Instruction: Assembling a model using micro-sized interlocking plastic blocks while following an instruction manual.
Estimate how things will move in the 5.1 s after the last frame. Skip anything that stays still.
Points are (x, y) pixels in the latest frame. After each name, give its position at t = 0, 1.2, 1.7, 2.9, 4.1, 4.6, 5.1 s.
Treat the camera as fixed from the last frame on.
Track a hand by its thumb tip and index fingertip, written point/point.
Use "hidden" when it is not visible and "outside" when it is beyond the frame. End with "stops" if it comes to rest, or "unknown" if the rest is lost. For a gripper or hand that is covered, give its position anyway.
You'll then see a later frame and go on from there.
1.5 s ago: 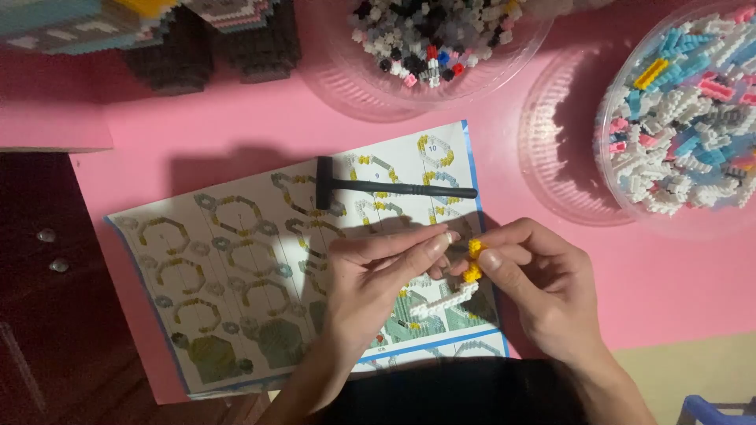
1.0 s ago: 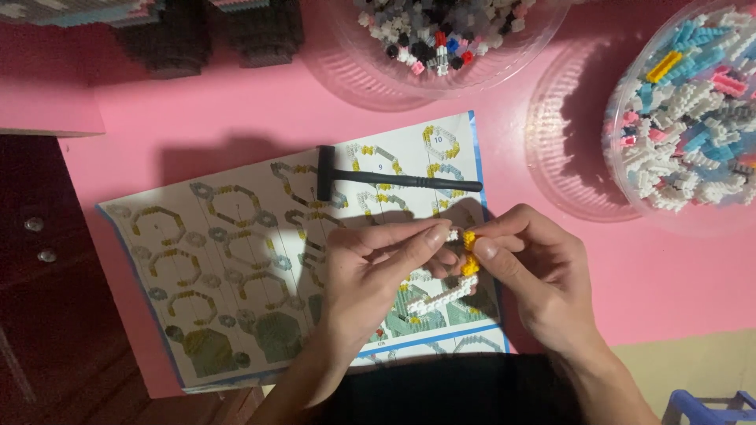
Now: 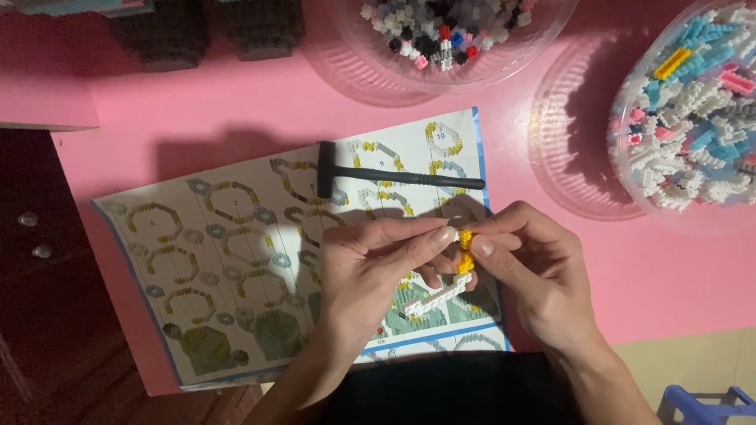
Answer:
yellow and white block assembly: (464, 270) (462, 270) (461, 284) (461, 261) (448, 229) (450, 230) (441, 243)
small white block: (456, 235) (458, 235) hidden (451, 234) (434, 213) (437, 211) (440, 213)
left hand: (445, 240)/(444, 225) (446, 245)/(445, 223) (458, 259)/(458, 234) (446, 243)/(458, 226) (438, 240)/(438, 213) (439, 241)/(436, 220) (416, 222)/(433, 226)
right hand: (476, 246)/(473, 242) (475, 243)/(477, 221) (473, 271)/(475, 249) (489, 262)/(514, 208) unknown

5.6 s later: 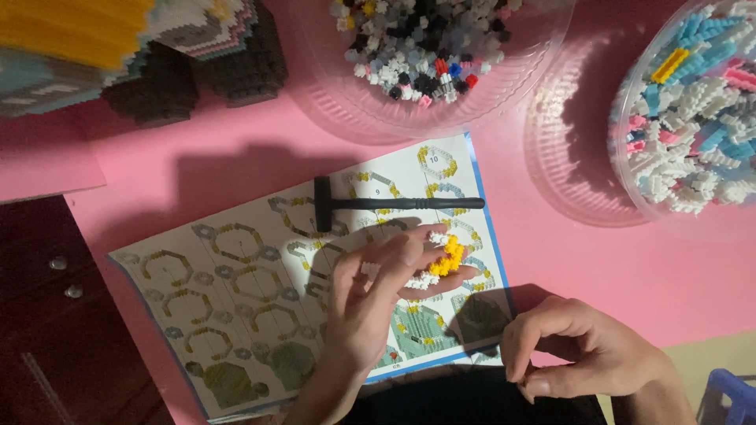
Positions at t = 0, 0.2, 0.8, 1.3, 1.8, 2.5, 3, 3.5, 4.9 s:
yellow and white block assembly: (441, 266) (455, 264) (463, 315) (460, 319) (459, 317) (457, 322) stops
small white block: hidden hidden (505, 282) (483, 291) (479, 290) (482, 295) stops
left hand: (419, 246)/(444, 242) (446, 265)/(447, 252) (466, 290)/(476, 294) (469, 298)/(478, 303) (466, 290)/(476, 295) (471, 296)/(477, 307) (469, 302)/(470, 311) stops
right hand: (525, 390)/(515, 380) (534, 374)/(533, 368) (512, 290)/(506, 277) (492, 299)/(481, 281) (490, 296)/(479, 278) (489, 301)/(479, 287) (487, 303)/(483, 288) stops

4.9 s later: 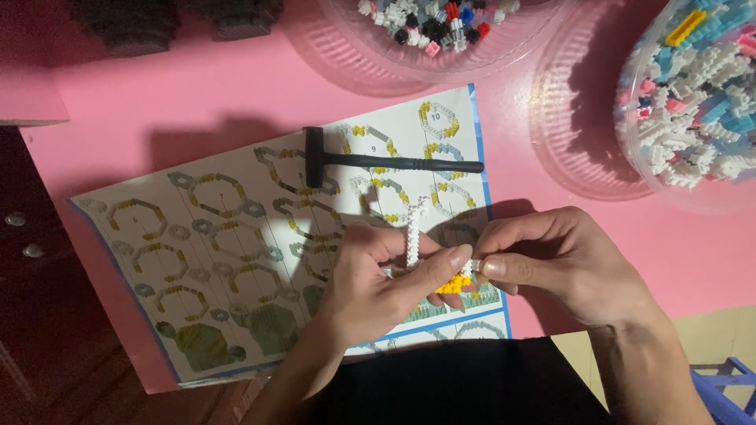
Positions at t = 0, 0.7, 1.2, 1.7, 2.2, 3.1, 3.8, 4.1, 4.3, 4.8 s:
yellow and white block assembly: (450, 284) (450, 285) (449, 284) (453, 283) (458, 273) (472, 287) (467, 262) (470, 262) (477, 259) (472, 240)
small white block: (475, 266) (475, 264) (471, 264) (470, 261) (482, 255) (488, 269) (477, 243) (476, 232) (483, 229) (478, 204)
left hand: (464, 262)/(465, 273) (463, 262)/(464, 272) (463, 262)/(463, 270) (464, 261)/(463, 271) (467, 245)/(473, 261) (477, 275)/(486, 254) (460, 248)/(483, 242) (452, 252)/(483, 239) (461, 257)/(489, 236) (446, 225)/(469, 214)
right hand: (484, 268)/(473, 260) (482, 269)/(473, 262) (480, 270)/(470, 264) (476, 270)/(471, 266) (490, 281)/(478, 253) (486, 281)/(473, 254) (460, 288)/(490, 232) (455, 284)/(493, 236) (466, 273)/(497, 236) (474, 256)/(489, 204)

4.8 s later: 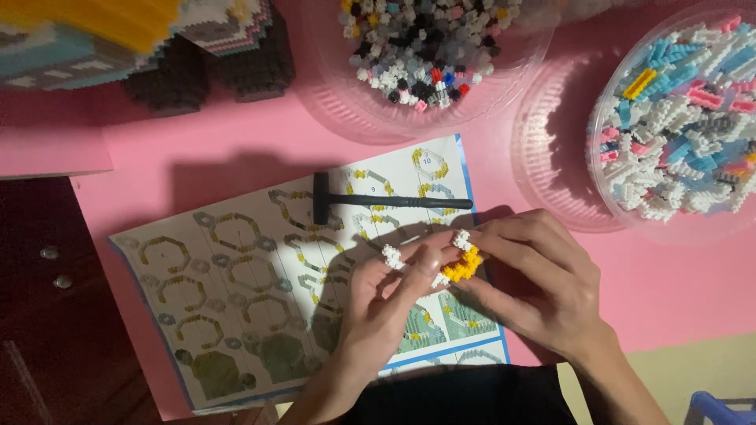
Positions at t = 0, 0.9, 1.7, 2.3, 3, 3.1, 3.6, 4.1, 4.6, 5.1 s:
yellow and white block assembly: (457, 270) (445, 267) (453, 303) (475, 292) (468, 304) (467, 311) (467, 314) (474, 311) (471, 309) (464, 307)
long white block: hidden hidden (457, 269) (444, 270) (429, 271) (420, 268) (464, 284) (449, 266) stops
left hand: (432, 257)/(457, 246) (428, 264)/(446, 262) (441, 285)/(457, 300) (442, 274)/(464, 274) (438, 282)/(452, 253) (437, 276)/(450, 251) (463, 290)/(480, 267) (441, 271)/(458, 268) (444, 268)/(457, 277) (443, 272)/(455, 293)
right hand: (459, 285)/(471, 238) (608, 185)/(611, 163) (463, 279)/(462, 261) (459, 304)/(478, 251) (483, 298)/(481, 284) (479, 301)/(476, 285) (473, 296)/(463, 282) (483, 291)/(470, 270) (480, 285)/(477, 278) (474, 283)/(472, 282)

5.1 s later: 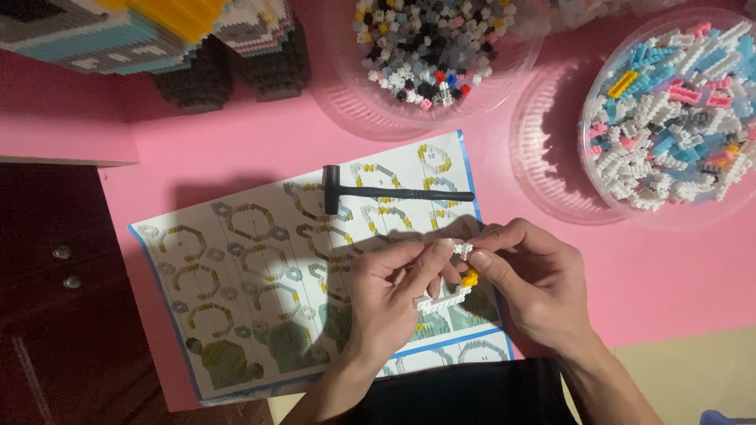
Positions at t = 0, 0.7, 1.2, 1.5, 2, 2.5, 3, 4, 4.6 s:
yellow and white block assembly: (467, 282) (465, 281) (461, 279) (461, 277) (458, 278) (463, 283) (469, 294) stops
long white block: (456, 247) (455, 245) (453, 246) (453, 245) (451, 246) (451, 249) (451, 255) (459, 263) (455, 261)
left hand: (446, 248)/(458, 271) (447, 245)/(456, 274) (442, 246)/(457, 266) (441, 248)/(456, 263) (438, 252)/(454, 251) (439, 259)/(455, 252) (434, 259)/(453, 247) (448, 270)/(463, 257) (439, 263)/(457, 254)
right hand: (475, 260)/(473, 258) (474, 258)/(472, 254) (466, 254)/(466, 257) (464, 252)/(463, 255) (460, 252)/(461, 256) (465, 258)/(460, 253) (478, 271)/(463, 281) (478, 270)/(470, 285) (639, 174)/(649, 161)

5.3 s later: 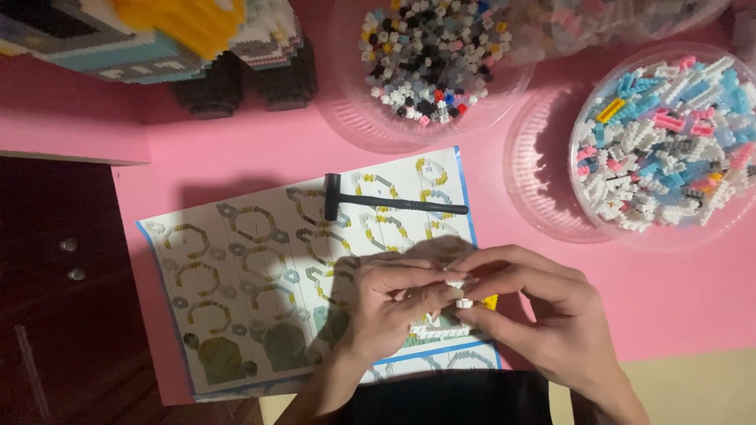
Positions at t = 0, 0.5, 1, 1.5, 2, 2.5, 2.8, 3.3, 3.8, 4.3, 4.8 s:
yellow and white block assembly: (482, 308) (488, 293) (479, 273) (505, 292) (507, 294) (485, 295) (484, 288) (482, 296) (479, 294) (486, 265) (486, 270)
long white block: (455, 284) (459, 267) (460, 289) (460, 313) (457, 308) (465, 275) (473, 262) (465, 260) (464, 258) hidden hidden
small white block: (464, 303) (460, 286) (451, 280) (435, 273) (418, 267) (399, 260) (423, 257) (444, 257) (446, 264) (439, 261) (442, 267)
left hand: (458, 292)/(463, 273) (472, 303)/(468, 262) (447, 279)/(449, 253) (371, 258)/(383, 253) (358, 255)/(370, 259) (390, 257)/(394, 251) (415, 263)/(418, 247) (443, 265)/(449, 249) (441, 260)/(450, 246) (438, 251)/(448, 234) (444, 260)/(451, 248)
right hand: (462, 313)/(463, 300) (469, 295)/(468, 279) (479, 291)/(485, 252) (497, 315)/(508, 311) (499, 312)/(507, 312) (494, 288)/(496, 257) (497, 276)/(481, 263) (478, 268)/(466, 262) (477, 264)/(470, 263) (458, 281)/(461, 249) (451, 275)/(454, 258)

